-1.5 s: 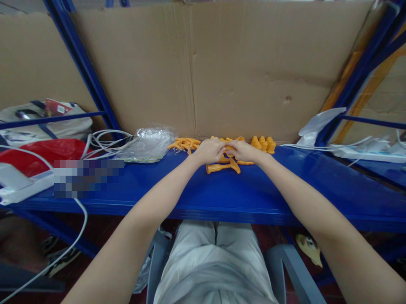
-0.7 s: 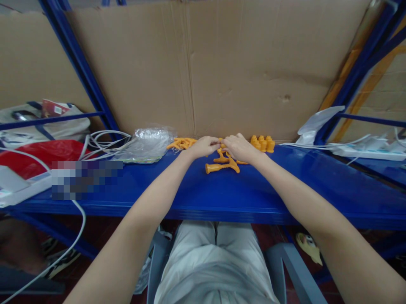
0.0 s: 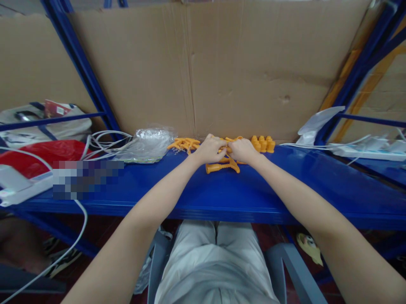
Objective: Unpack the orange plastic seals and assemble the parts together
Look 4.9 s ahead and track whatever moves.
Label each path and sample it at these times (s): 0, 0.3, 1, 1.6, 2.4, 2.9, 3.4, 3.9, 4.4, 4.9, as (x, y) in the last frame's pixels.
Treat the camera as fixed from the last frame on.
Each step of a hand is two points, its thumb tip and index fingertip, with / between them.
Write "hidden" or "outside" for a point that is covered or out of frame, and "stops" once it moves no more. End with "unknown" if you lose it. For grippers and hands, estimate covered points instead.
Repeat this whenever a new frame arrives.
left hand: (223, 150)/(222, 153) (223, 148)/(221, 152) (217, 149)/(216, 152) (216, 146)/(214, 150) (219, 150)/(217, 151) (219, 151)/(216, 149) (219, 148)/(216, 149) (221, 145)/(217, 150) (217, 149)/(214, 151) (218, 150)/(215, 151)
right hand: (228, 148)/(229, 149) (229, 147)/(229, 148) (220, 150)/(222, 149) (221, 148)/(220, 145) (224, 150)/(222, 147) (225, 149)/(222, 149) (227, 145)/(220, 144) (228, 142)/(221, 142) (226, 149)/(223, 146) (225, 150)/(223, 148)

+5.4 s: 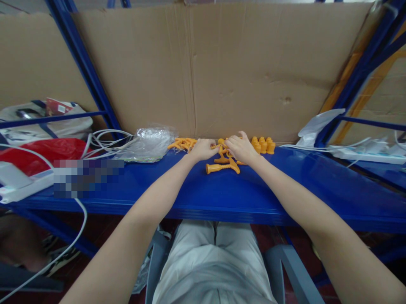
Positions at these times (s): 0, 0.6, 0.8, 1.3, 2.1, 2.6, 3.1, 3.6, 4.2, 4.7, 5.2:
orange T-handle corkscrew: (214, 147) (208, 147) (208, 147) (208, 144) (198, 147) (199, 147) (198, 144) hidden hidden hidden hidden
orange plastic cap: (227, 147) (275, 132) (275, 145) (267, 153) (264, 152) (263, 151) hidden hidden hidden hidden hidden
orange T-handle corkscrew: (232, 165) (232, 165) (232, 165) (232, 165) (232, 165) (232, 165) (232, 165) (231, 167) (224, 137) (216, 133) (222, 145)
orange plastic cap: (213, 168) (213, 168) (213, 168) (213, 168) (213, 168) (213, 168) (213, 168) (212, 169) (235, 141) (228, 141) (231, 143)
left hand: (217, 147)/(214, 150) (212, 147)/(207, 150) (212, 147)/(207, 150) (209, 146)/(211, 144) (199, 146)/(197, 139) (200, 149)/(197, 142) (217, 153)/(217, 157) (223, 168)/(220, 168) (219, 146)/(215, 147) (222, 133)/(219, 137) (223, 146)/(225, 140)
right hand: (229, 147)/(225, 146) (272, 134)/(275, 132) (275, 143)/(276, 141) (270, 149)/(269, 147) (266, 148)/(265, 145) (264, 146)/(266, 142) (232, 151)/(234, 153) (227, 162)/(229, 162) (230, 137)/(234, 141) (224, 143)/(223, 140) (231, 144)/(228, 141)

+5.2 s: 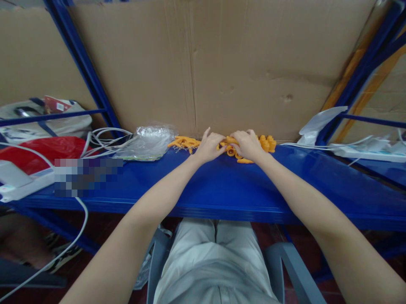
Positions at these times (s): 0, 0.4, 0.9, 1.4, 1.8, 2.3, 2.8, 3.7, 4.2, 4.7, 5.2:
orange T-handle corkscrew: (223, 143) (221, 143) (222, 146) (223, 146) (222, 144) (222, 146) (217, 145) (213, 144) (208, 138) (198, 141) (199, 141)
orange plastic cap: (232, 141) (229, 142) (230, 144) (230, 144) (230, 142) (230, 144) (239, 138) (279, 151) (276, 151) stops
left hand: (223, 145)/(225, 138) (220, 147)/(223, 147) (221, 150)/(222, 152) (223, 148)/(222, 152) (224, 145)/(224, 149) (222, 148)/(223, 151) (222, 146)/(217, 152) (214, 145)/(216, 147) (207, 140)/(209, 137) (202, 147)/(200, 142) (202, 149)/(201, 144)
right hand: (232, 142)/(229, 140) (230, 143)/(226, 141) (229, 147)/(227, 143) (229, 147)/(227, 145) (231, 143)/(227, 141) (230, 146)/(226, 143) (241, 139)/(237, 135) (271, 143)/(277, 144) unknown

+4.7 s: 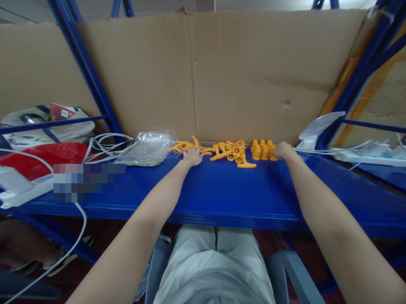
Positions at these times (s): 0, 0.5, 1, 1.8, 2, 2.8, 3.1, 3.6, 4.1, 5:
orange T-handle corkscrew: (219, 155) (219, 155) (219, 155) (219, 158) (217, 158) (218, 137) (221, 139) (216, 144) (216, 146) (208, 139)
orange plastic cap: (216, 148) (216, 148) (216, 148) (216, 149) (214, 149) (231, 139) (232, 144) (232, 145) (229, 147) (248, 142)
left hand: (202, 152)/(200, 147) (202, 154)/(201, 149) (203, 155)/(202, 148) (215, 161)/(220, 156) (214, 162)/(217, 158) (219, 139)/(221, 134) (222, 140)/(225, 128) (221, 147)/(219, 144) (219, 148)/(218, 146) (207, 143)/(203, 144)
right hand: (271, 151)/(274, 149) (270, 139)/(272, 137) (231, 155)/(225, 149) (225, 161)/(220, 160) (226, 161)/(220, 161) (233, 145)/(229, 134) (231, 145)/(228, 140) (234, 147)/(230, 145) (230, 148)/(228, 144) (243, 142)/(246, 141)

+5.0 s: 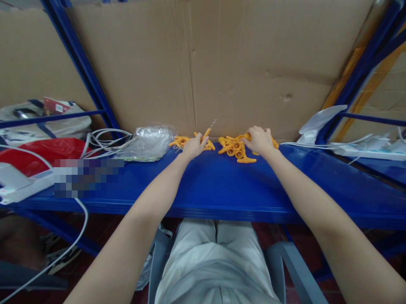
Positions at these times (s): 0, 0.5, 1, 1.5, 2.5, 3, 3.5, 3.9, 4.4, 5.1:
orange T-handle corkscrew: (207, 133) (205, 133) (197, 133) (197, 135) (200, 140) stops
orange plastic cap: (247, 137) (256, 153) (259, 155) (259, 155) hidden hidden hidden hidden hidden hidden
orange T-handle corkscrew: (224, 149) (224, 149) (224, 149) (224, 149) (224, 149) (224, 149) (223, 150) (223, 155) (222, 134) (215, 135)
orange plastic cap: (221, 141) (221, 141) (221, 141) (221, 141) (221, 141) (221, 141) (216, 144) (217, 146) (230, 141) (231, 138)
left hand: (206, 138)/(202, 140) (204, 136)/(200, 140) (198, 141)/(201, 137) (200, 144)/(202, 136) (204, 149)/(205, 142) (221, 157)/(227, 147) (221, 156)/(224, 145) (221, 160)/(223, 154) (221, 137)/(222, 135) (216, 140)/(219, 127)
right hand: (243, 137)/(246, 136) (253, 149)/(258, 145) (257, 150)/(259, 142) (256, 146)/(259, 142) (233, 150)/(233, 143) (233, 152)/(230, 144) (233, 152)/(231, 143) (233, 152)/(230, 143) (231, 147)/(227, 136) (232, 141)/(230, 137)

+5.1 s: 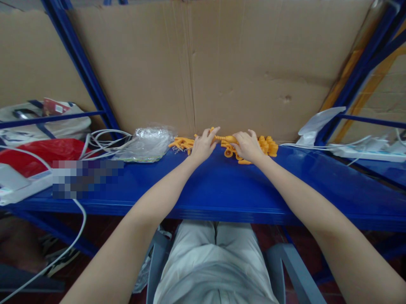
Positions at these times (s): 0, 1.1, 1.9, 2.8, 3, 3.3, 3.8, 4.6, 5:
orange T-handle corkscrew: (214, 136) (216, 143) (217, 141) (216, 148) (216, 148) (217, 148) (215, 147) (216, 137) (195, 135)
orange plastic cap: (231, 139) (231, 144) (230, 144) (230, 145) (230, 144) (232, 142) (231, 142) (259, 126) (275, 140)
left hand: (215, 141)/(218, 128) (217, 148)/(219, 145) (217, 146)/(219, 143) (220, 145)/(218, 148) (222, 145)/(219, 147) (224, 142)/(221, 147) (219, 142)/(219, 147) (211, 138)/(212, 142) (201, 132)/(205, 137)
right hand: (231, 142)/(230, 138) (232, 147)/(230, 145) (232, 146)/(228, 143) (230, 148)/(227, 144) (233, 144)/(229, 143) (237, 139)/(231, 140) (235, 143)/(231, 140) (256, 127)/(257, 124) (271, 140)/(275, 137)

